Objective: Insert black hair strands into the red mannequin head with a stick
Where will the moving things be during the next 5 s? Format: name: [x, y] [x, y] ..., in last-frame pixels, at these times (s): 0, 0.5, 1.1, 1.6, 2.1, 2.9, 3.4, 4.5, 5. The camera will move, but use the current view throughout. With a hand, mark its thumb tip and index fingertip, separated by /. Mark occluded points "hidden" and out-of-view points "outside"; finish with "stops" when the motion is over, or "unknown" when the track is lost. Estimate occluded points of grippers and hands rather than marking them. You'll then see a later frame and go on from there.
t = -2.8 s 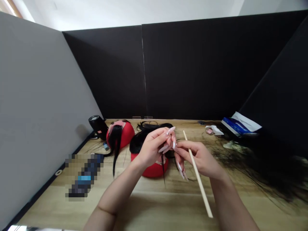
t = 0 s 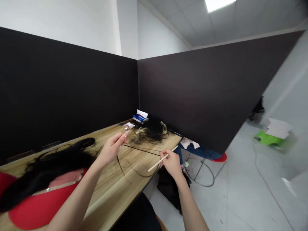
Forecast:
light wooden stick: [162, 160] [146, 149] [147, 148] [151, 150] [138, 152] [123, 141] [119, 141] hidden [106, 141]
thin bunch of black hair strands: [142, 150] [119, 143] [118, 143] [114, 144] [104, 149] [81, 146] [79, 147] [59, 158] [40, 174]
left hand: [128, 134]/[123, 145] [89, 128]/[89, 140] [86, 129]/[85, 140] [81, 130]/[83, 142] [61, 133]/[64, 147] outside outside [1, 155]/[12, 169] outside
right hand: [159, 151]/[161, 157] [141, 144]/[144, 148] [144, 142]/[145, 143] [145, 145]/[146, 141] [131, 149]/[133, 147] [115, 138]/[118, 141] [110, 138]/[114, 142] unknown

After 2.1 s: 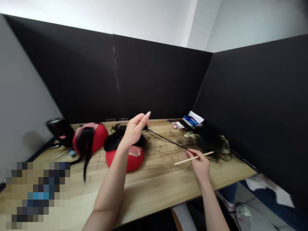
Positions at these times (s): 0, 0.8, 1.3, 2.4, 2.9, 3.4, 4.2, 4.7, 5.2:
light wooden stick: [194, 158] [179, 139] [174, 137] hidden [162, 131] [157, 132] [143, 132] [142, 134] [150, 132]
thin bunch of black hair strands: [167, 140] [151, 129] [148, 129] [142, 133] [132, 139] [131, 148] [136, 141] [136, 140] [135, 130]
left hand: [150, 115]/[146, 126] [117, 113]/[116, 125] [116, 116]/[114, 128] [118, 118]/[119, 128] [114, 116]/[116, 126] [120, 119]/[120, 128] [134, 125]/[136, 132] [134, 126]/[136, 132] [123, 124]/[124, 130]
right hand: [187, 151]/[187, 150] [173, 133]/[173, 137] [167, 131]/[168, 136] unknown

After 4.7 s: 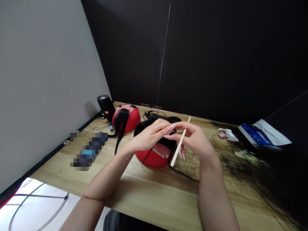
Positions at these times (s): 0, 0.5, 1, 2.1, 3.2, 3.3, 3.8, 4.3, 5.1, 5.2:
light wooden stick: [181, 141] [197, 147] [189, 151] [193, 152] [192, 136] [196, 135] [226, 126] [209, 142] [207, 136] [185, 138]
thin bunch of black hair strands: [171, 148] [173, 135] [172, 147] [155, 139] [164, 125] [167, 126] [175, 118] [171, 129] [140, 134] [140, 134]
left hand: [173, 128]/[173, 135] [160, 122]/[158, 128] [172, 141]/[173, 138] [162, 120]/[158, 137] [137, 102]/[136, 119] [137, 102]/[136, 119] [151, 111]/[146, 123] [149, 111]/[144, 122] [147, 106]/[146, 119] [145, 105]/[144, 119]
right hand: [166, 139]/[166, 129] [176, 129]/[176, 135] [170, 133]/[169, 138] [170, 132]/[168, 138] [185, 135]/[183, 131] [189, 134]/[187, 129] [201, 114]/[202, 114] [189, 123]/[193, 134] [193, 130]/[194, 127] [173, 134]/[173, 127]

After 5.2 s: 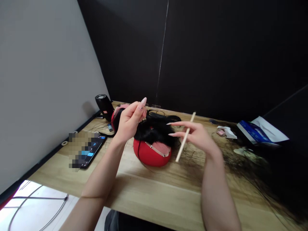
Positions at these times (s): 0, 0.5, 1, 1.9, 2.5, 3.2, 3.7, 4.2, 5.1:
light wooden stick: [186, 137] [194, 136] [181, 137] [181, 136] [206, 125] [203, 130] [199, 135] [174, 150] [170, 147]
thin bunch of black hair strands: [140, 133] [155, 117] [141, 126] [147, 132] [166, 117] [132, 128] [147, 124] [158, 141] [159, 143]
left hand: [144, 103]/[144, 118] [128, 95]/[131, 112] [129, 97]/[134, 115] [139, 105]/[140, 120] [152, 117]/[147, 126] [137, 101]/[135, 114] [149, 110]/[147, 126] [152, 111]/[149, 127] [157, 113]/[154, 128]
right hand: [173, 133]/[173, 126] [180, 129]/[181, 131] [167, 133]/[167, 121] [174, 128]/[171, 125] [205, 117]/[206, 109] [225, 143]/[228, 142] [185, 124]/[186, 114] [160, 137]/[155, 134] [157, 137]/[159, 138]

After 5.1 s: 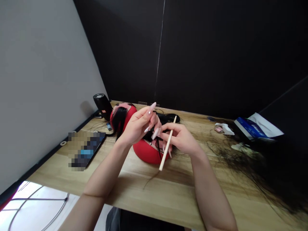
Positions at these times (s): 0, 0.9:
light wooden stick: [168, 143] [210, 124]
thin bunch of black hair strands: [157, 139] [166, 115]
left hand: [154, 109]/[152, 124] [136, 98]/[135, 114]
right hand: [156, 134]/[157, 135] [203, 123]/[202, 124]

